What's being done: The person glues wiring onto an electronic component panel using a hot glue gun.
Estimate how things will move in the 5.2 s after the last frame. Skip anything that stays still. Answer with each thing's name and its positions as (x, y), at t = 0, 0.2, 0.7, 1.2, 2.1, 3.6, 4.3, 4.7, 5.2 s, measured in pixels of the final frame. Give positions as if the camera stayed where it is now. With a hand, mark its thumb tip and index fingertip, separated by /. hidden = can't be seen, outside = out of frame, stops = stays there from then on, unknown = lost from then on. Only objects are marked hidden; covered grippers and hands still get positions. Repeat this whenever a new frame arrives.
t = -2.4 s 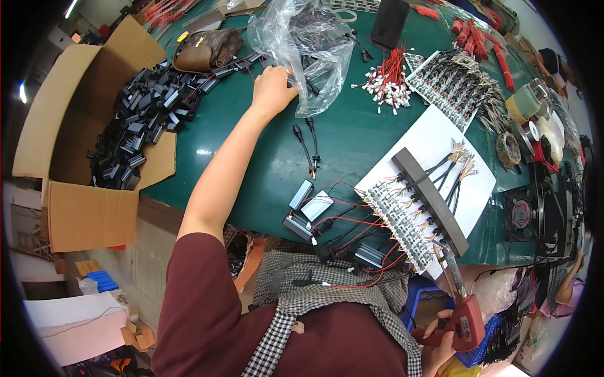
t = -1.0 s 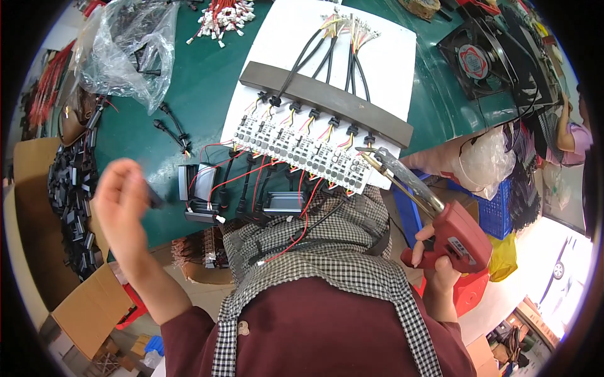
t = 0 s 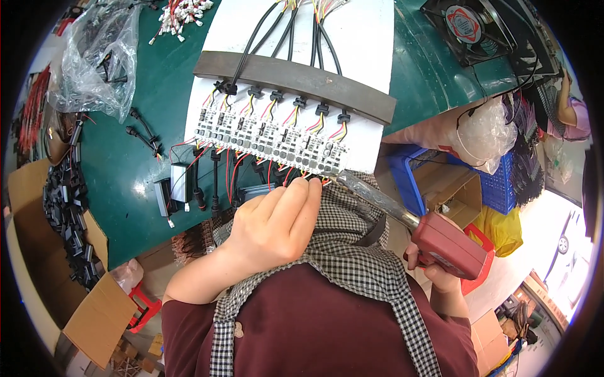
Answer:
red soldering gun: (445, 243) (445, 243) (447, 242) (445, 242) (451, 241) (445, 240) (449, 237) (455, 235) (448, 238)
left hand: (299, 198)/(310, 179) (302, 199)/(310, 180) (300, 198)/(309, 179) (303, 196)/(310, 179) (300, 201)/(308, 176) (296, 195)/(309, 180) (297, 200)/(305, 184) (293, 194)/(302, 183) (306, 184)/(308, 173)
right hand: (422, 274)/(424, 213) (422, 271)/(425, 211) (422, 272)/(428, 209) (419, 272)/(424, 211) (429, 274)/(425, 208) (418, 271)/(423, 209) (425, 270)/(425, 206) (433, 270)/(433, 202) (425, 273)/(422, 205)

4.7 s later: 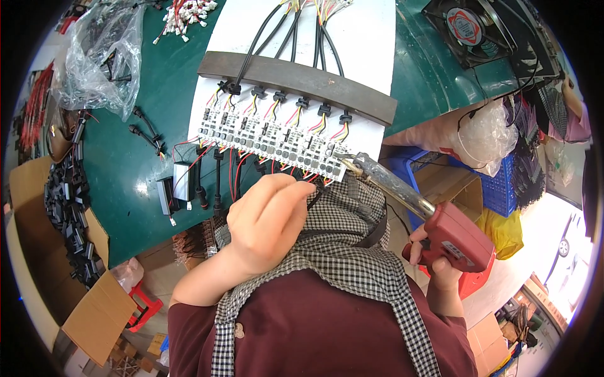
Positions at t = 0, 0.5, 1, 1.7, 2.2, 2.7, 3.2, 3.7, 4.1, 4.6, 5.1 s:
red soldering gun: (456, 236) (448, 239) (462, 227) (386, 107) (422, 77) (401, 32) (423, 35) (390, 52) (385, 85) (392, 100) (409, 115)
narrow circuit board strip with cables: (274, 142) (274, 142) (274, 142) (278, 139) (256, 166) (119, 303) (180, 306) hidden hidden hidden hidden
dark metal bar: (300, 80) (300, 80) (300, 80) (287, 75) (305, 59) (305, 31) (322, 20) (304, 28) (305, 35) (318, 38) (340, 52)
left hand: (293, 194)/(303, 183) (306, 184)/(309, 173) (298, 199)/(283, 151) (305, 189)/(325, 143) (279, 201)/(291, 165) (114, 323)/(92, 294) (181, 317)/(177, 313) (157, 221)/(161, 204) outside outside unknown
right hand: (433, 270)/(433, 203) (426, 274)/(423, 206) (441, 264)/(433, 200) (375, 124)/(400, 68) (397, 100)/(445, 46) (393, 56)/(415, 6) (403, 48)/(427, 7) (396, 78)/(416, 28) (380, 103)/(400, 56) (385, 117)/(412, 70) (399, 131)/(437, 92)

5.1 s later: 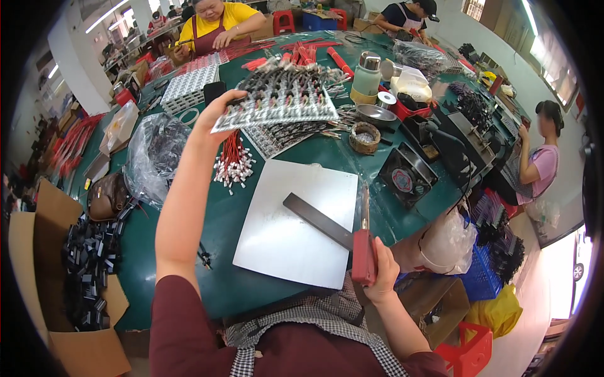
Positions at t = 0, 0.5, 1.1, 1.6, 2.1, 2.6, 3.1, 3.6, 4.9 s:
red soldering gun: (363, 253) (372, 231) (402, 244) (420, 258) (471, 302) (473, 283) (473, 282) (416, 232) (369, 228)
dark metal bar: (321, 221) (342, 212) (365, 220) (385, 232) (438, 273) (326, 177) (319, 178) (311, 174) (311, 174)
large circuit board panel with cables: (277, 100) (244, 269) (260, 242) (294, 245) (287, 248) (287, 248) (287, 248) (300, 246) (288, 249)
left hand: (239, 94)/(245, 97) (205, 264)/(212, 232) (224, 229)/(235, 206) (281, 233)/(278, 205) (414, 251)/(417, 246) (311, 180)/(311, 164) (293, 174)/(295, 158) (276, 292)/(290, 272) (258, 295)/(264, 290)
right hand: (360, 263)/(377, 236) (366, 244)/(388, 216) (395, 256)/(417, 225) (414, 270)/(439, 240) (450, 299)/(491, 284) (453, 286)/(466, 274) (447, 286)/(470, 263) (393, 258)/(405, 219) (368, 244)/(356, 223)

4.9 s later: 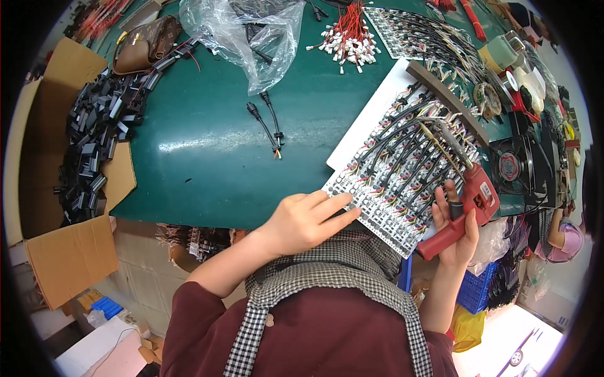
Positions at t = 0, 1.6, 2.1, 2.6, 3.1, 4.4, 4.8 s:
red soldering gun: (477, 194) (440, 271) (412, 240) (416, 234) (439, 274) (419, 280) (422, 281)
short black connector cable: (264, 127) (330, 216) (359, 262) (356, 272) hidden hidden hidden
left hand: (335, 213)/(350, 210) (324, 216)/(337, 211) (354, 262)/(358, 260) (345, 275)/(354, 264) (317, 219)/(326, 205) (307, 218)/(322, 201) unknown
right hand: (473, 211)/(461, 180) (404, 296)/(429, 242) (361, 265)/(394, 207) (373, 266)/(383, 236) (411, 300)/(420, 249) (385, 298)/(401, 253) (390, 298)/(401, 255)

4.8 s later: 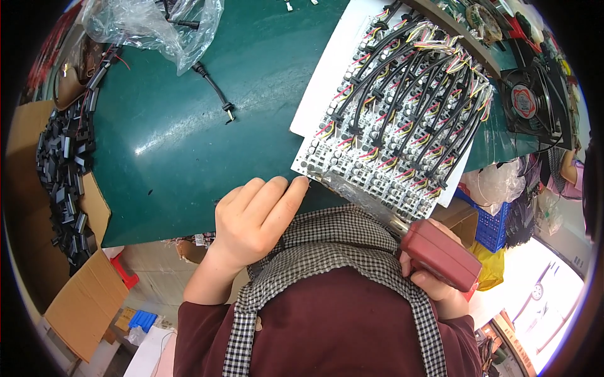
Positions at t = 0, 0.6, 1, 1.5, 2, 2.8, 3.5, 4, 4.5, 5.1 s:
red soldering gun: (439, 253) (451, 249) (450, 247) (450, 243) (453, 243) (450, 247) stops
right hand: (403, 278)/(411, 222) (419, 280)/(428, 211) (423, 279)/(422, 212) (423, 275)/(425, 209) (425, 273)/(428, 208) (422, 278)/(428, 211) stops

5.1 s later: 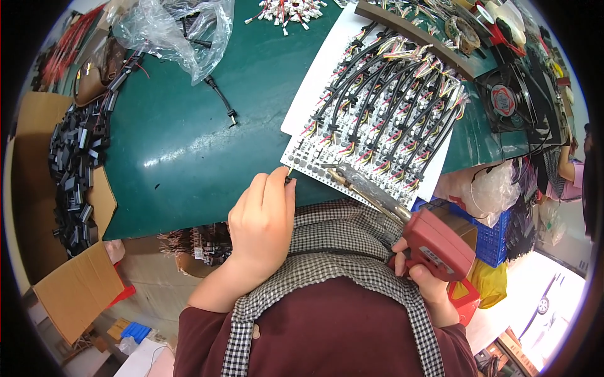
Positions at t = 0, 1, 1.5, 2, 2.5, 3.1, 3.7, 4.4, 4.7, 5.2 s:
red soldering gun: (436, 242) (436, 242) (432, 239) (431, 239) (434, 244) (436, 239) (437, 234) (430, 243) (441, 245) (446, 226)
left hand: (288, 184)/(283, 171) (296, 181)/(296, 180) (297, 183)/(296, 181) (301, 187)/(298, 184) (301, 187)/(298, 184) (296, 192)/(291, 182) (296, 199)/(300, 183) (293, 203)/(300, 181) (293, 204)/(299, 182) (295, 192)/(297, 179)
right hand: (407, 274)/(413, 214) (410, 271)/(410, 214) (400, 270)/(405, 214) (398, 269)/(405, 216) (402, 271)/(407, 220) (407, 267)/(407, 216) (412, 264)/(407, 214) (399, 268)/(403, 222) (409, 275)/(409, 223) (425, 259)/(416, 202)

